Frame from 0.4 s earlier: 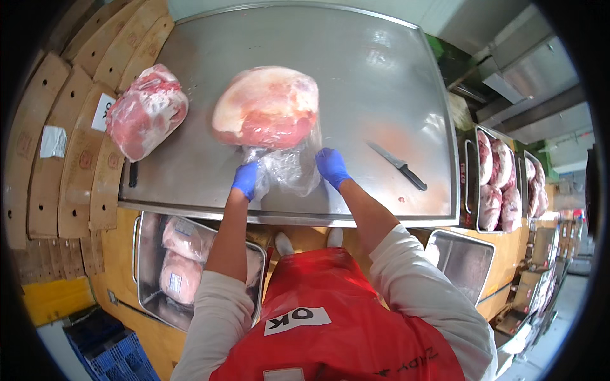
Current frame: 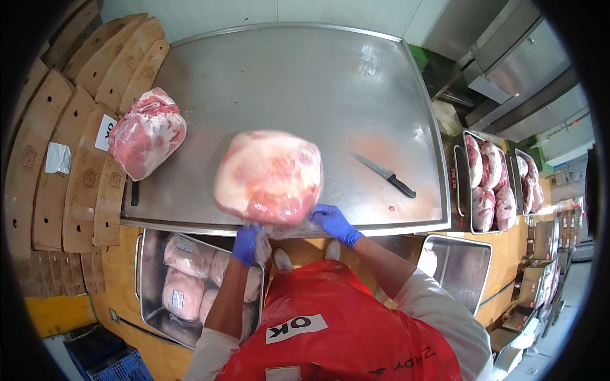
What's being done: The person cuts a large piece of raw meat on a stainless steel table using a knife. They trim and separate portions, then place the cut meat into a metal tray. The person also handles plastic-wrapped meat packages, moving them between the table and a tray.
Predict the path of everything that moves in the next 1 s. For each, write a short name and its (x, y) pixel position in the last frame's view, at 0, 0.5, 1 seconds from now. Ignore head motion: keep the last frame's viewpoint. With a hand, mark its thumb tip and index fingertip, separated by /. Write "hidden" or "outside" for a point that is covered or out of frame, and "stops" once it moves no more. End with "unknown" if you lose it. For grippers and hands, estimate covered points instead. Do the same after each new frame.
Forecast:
large raw ham with pale skin: (269, 178) (269, 142) (309, 92)
clear plastic wrap: (281, 227) (267, 179) (277, 179)
left hand: (260, 224)/(264, 223) (232, 175)/(237, 161) (226, 234)/(231, 233)
right hand: (313, 216)/(308, 216) (316, 160)/(311, 165) (339, 172)/(334, 174)

